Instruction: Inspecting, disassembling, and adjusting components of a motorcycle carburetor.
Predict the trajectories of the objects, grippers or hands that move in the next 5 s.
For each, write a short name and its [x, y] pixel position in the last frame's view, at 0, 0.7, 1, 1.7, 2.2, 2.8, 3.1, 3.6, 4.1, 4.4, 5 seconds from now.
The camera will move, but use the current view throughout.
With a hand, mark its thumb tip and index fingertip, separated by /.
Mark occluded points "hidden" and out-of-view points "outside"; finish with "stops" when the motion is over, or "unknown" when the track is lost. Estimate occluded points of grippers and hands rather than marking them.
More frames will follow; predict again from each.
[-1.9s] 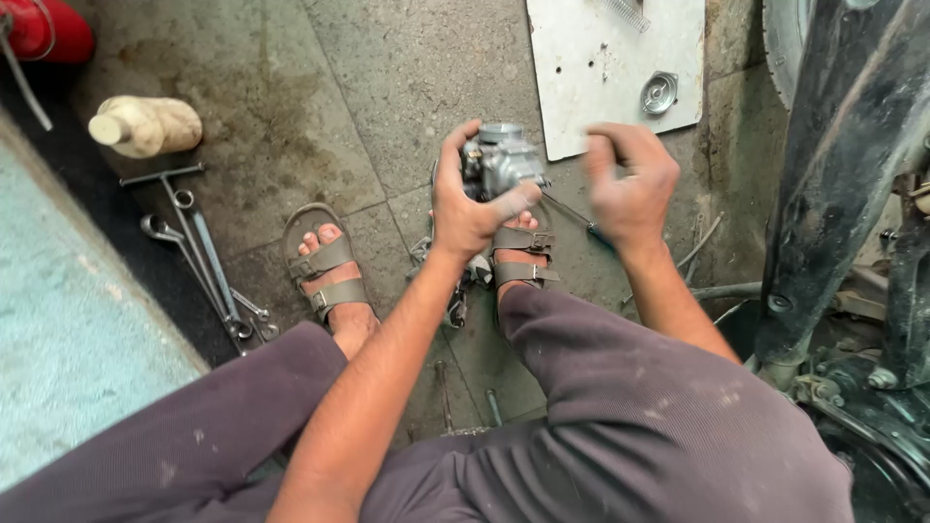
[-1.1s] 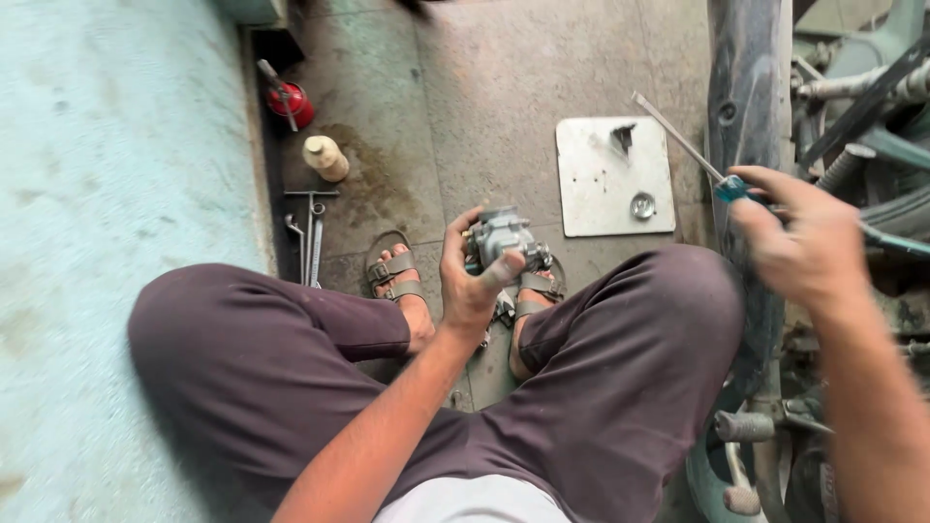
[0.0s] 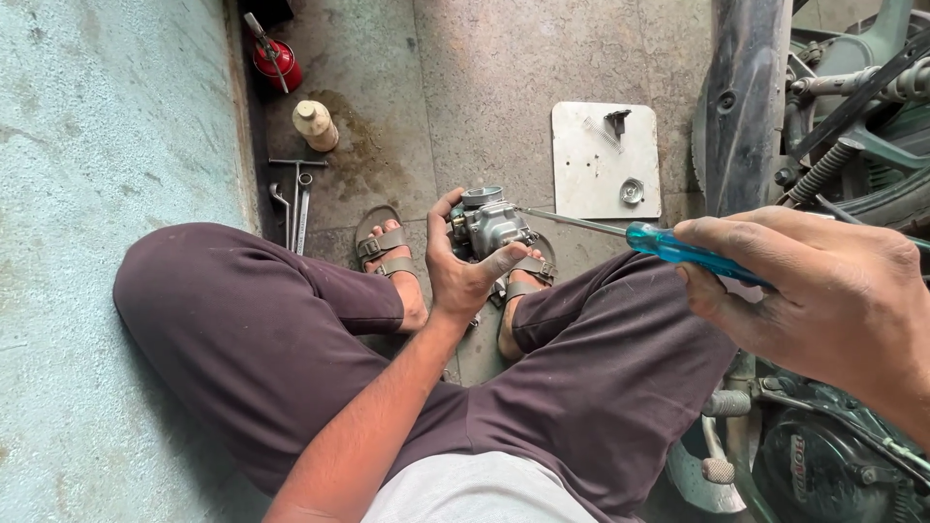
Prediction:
blue-handled screwdriver: [629, 234] [620, 236] [626, 236] [593, 232] [604, 208] [619, 201] [624, 202] [610, 202] [606, 206] [621, 205] [616, 203]
left hand: [522, 252]/[469, 194] [522, 252]/[468, 194] [522, 251]/[468, 193] [514, 248]/[462, 194] [521, 240]/[462, 193] [522, 239]/[467, 192] [527, 239]/[468, 186] stops
right hand: [681, 274]/[684, 229] [676, 277]/[679, 231] [680, 282]/[685, 234] [621, 289]/[671, 218] [653, 224]/[731, 196] [652, 212]/[696, 154] [667, 217]/[698, 167] [646, 222]/[689, 163] [641, 234]/[694, 178] [659, 236]/[692, 181] [652, 202]/[717, 208]

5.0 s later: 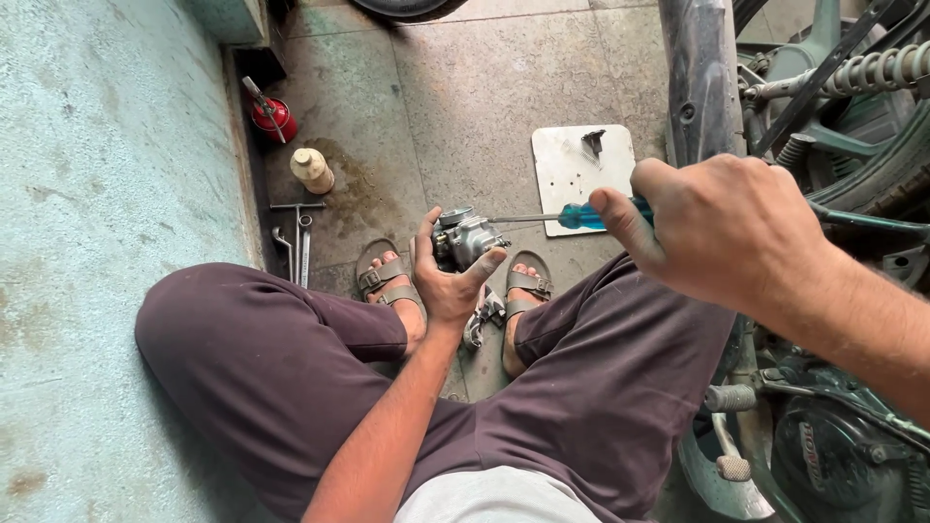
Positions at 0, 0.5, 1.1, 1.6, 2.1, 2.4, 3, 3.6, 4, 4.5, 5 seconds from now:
blue-handled screwdriver: [562, 216] [561, 216] [571, 213] [563, 237] [550, 237] [545, 234] [557, 237] [553, 231] [554, 236] [556, 235] [548, 237]
right hand: [601, 215]/[659, 214] [601, 235]/[642, 183] [613, 215]/[650, 209] [623, 239]/[646, 217] [616, 262]/[624, 211] [600, 271]/[650, 197] [624, 252]/[679, 232] [604, 247]/[633, 196] [617, 241]/[668, 231] [604, 241]/[653, 220] [603, 263]/[635, 206]

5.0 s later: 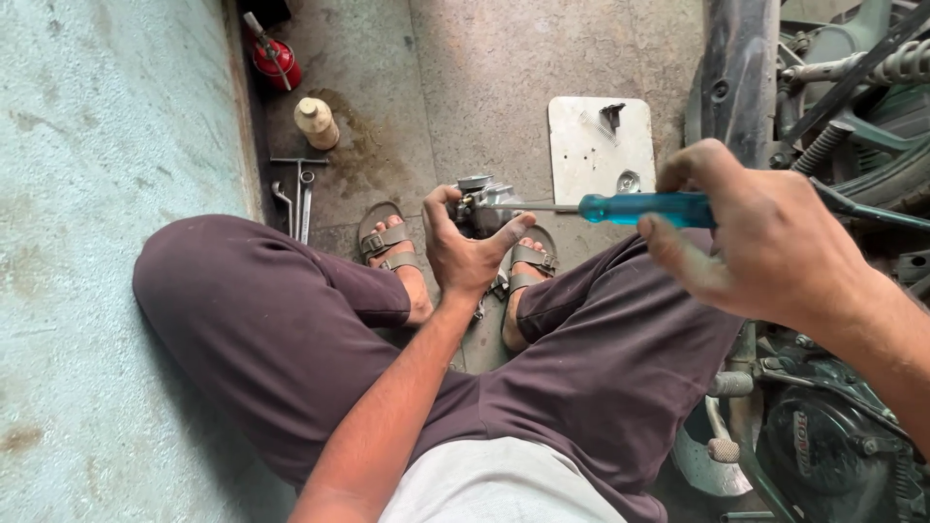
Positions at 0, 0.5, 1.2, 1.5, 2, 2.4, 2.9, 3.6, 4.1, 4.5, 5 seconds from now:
blue-handled screwdriver: [583, 208] [578, 210] [581, 204] [583, 209] [607, 232] [584, 234] [582, 233] [582, 230] [575, 225] [580, 232] [575, 237]
left hand: [531, 222]/[460, 196] [528, 221]/[448, 179] [534, 227]/[460, 175] [533, 227]/[462, 178] [456, 195]/[457, 181] stops
right hand: [643, 239]/[679, 180] [640, 241]/[670, 178] [637, 219]/[690, 191] [624, 214]/[676, 199] [660, 231]/[684, 208] [628, 249]/[654, 212] [629, 247]/[656, 212] [633, 245]/[660, 205] [638, 244]/[658, 202] [636, 248]/[688, 223] [615, 255]/[667, 236]

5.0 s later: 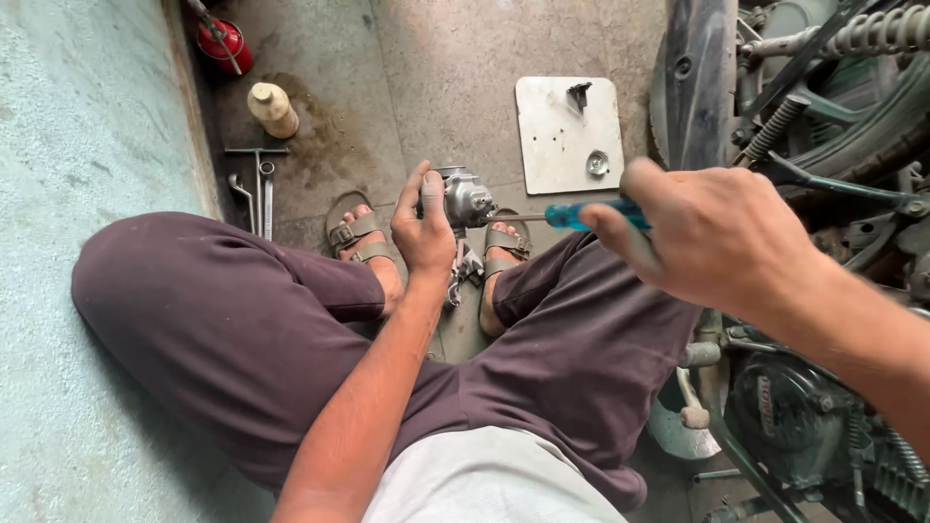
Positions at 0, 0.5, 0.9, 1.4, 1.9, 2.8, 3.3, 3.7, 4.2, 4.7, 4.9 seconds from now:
silver metal carburetor: [461, 199] [468, 193] [468, 192] [471, 190] [464, 187] [458, 188] [460, 185] [461, 185] [482, 188] [601, 231] [593, 213]
blue-handled screwdriver: [549, 216] [576, 214] [578, 215] [575, 207] [569, 204] [583, 202] [567, 208] [565, 224] [690, 275] [644, 215] [676, 204]
left hand: [431, 177]/[427, 164] [441, 169]/[438, 157] [439, 166]/[437, 157] [443, 164]/[436, 153] [435, 163]/[429, 152] [428, 163]/[422, 152] [431, 163]/[424, 151] [439, 163]/[429, 147] [478, 188]/[447, 140] [627, 339]/[659, 224] [621, 276]/[507, 115]
right hand: [590, 233]/[641, 210] [615, 231]/[643, 201] [611, 216]/[667, 230] [613, 199]/[666, 212] [614, 214]/[635, 175] [623, 228]/[641, 175] [603, 191]/[656, 213] [593, 241]/[597, 214] [614, 310]/[631, 269] [653, 248]/[607, 214] [666, 264]/[614, 219]

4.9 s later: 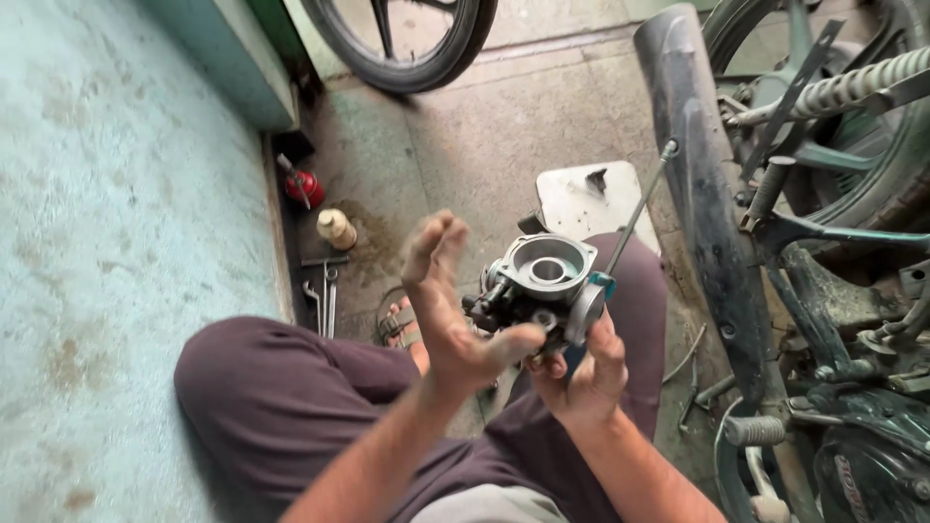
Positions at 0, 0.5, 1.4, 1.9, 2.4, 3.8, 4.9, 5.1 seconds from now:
silver metal carburetor: [541, 291] [529, 256] [429, 218] [432, 221] [426, 225] [416, 242] [492, 234] [520, 243]
blue-handled screwdriver: [607, 275] [625, 269] [534, 373] [534, 371] [537, 383] [510, 391] [597, 308] [589, 282]
left hand: [544, 340]/[434, 236] [539, 284]/[496, 202] [390, 244]/[425, 198] [390, 243]/[432, 198] [415, 254]/[388, 194] [403, 269]/[373, 198] [473, 262]/[443, 192] [514, 272]/[466, 197]
right hand: [606, 326]/[563, 293] [580, 330]/[596, 280] [540, 409]/[543, 361] [541, 408]/[542, 361] [559, 405]/[550, 383] [509, 412]/[514, 382] [562, 342]/[582, 303] [535, 317]/[574, 266]

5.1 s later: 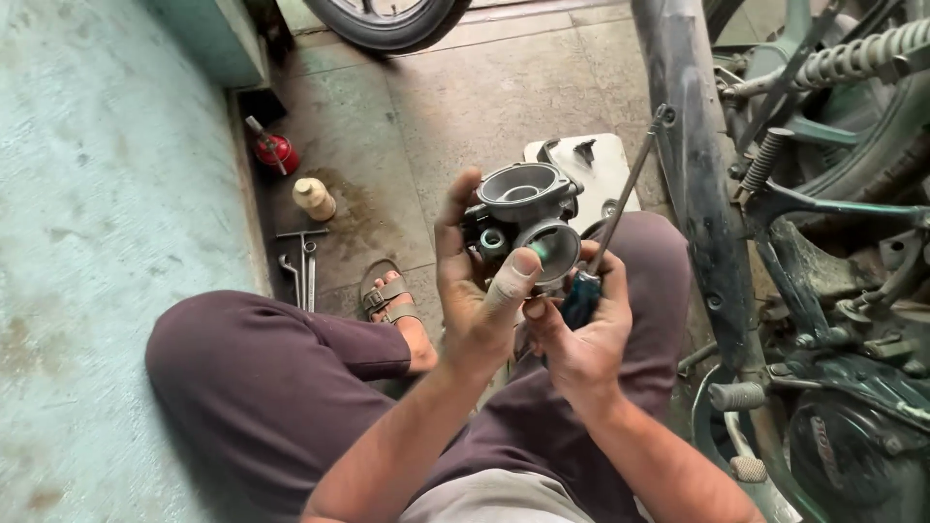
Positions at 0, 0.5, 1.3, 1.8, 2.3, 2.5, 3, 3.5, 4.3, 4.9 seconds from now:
silver metal carburetor: [525, 227] [554, 256] [403, 229] [374, 242] [379, 242] [381, 241] [386, 240] [374, 234] [361, 236] [388, 244]
blue-handled screwdriver: [593, 269] [602, 258] [520, 383] [497, 391] [502, 390] [504, 391] [499, 386] [506, 380] [493, 381] [510, 402]
left hand: [523, 257]/[469, 177] [498, 313]/[465, 169] [380, 253]/[357, 178] [361, 266]/[330, 202] [359, 268]/[336, 200] [359, 265]/[337, 200] [360, 264]/[347, 202] [367, 263]/[319, 197] [358, 263]/[316, 206] [383, 281]/[346, 197]
right hand: [538, 305]/[576, 252] [602, 324]/[569, 285] [525, 414]/[525, 363] [505, 419]/[500, 375] [509, 422]/[505, 376] [512, 423]/[507, 375] [507, 419]/[503, 374] [499, 402]/[529, 388] [502, 400]/[502, 375] [535, 410]/[496, 401]

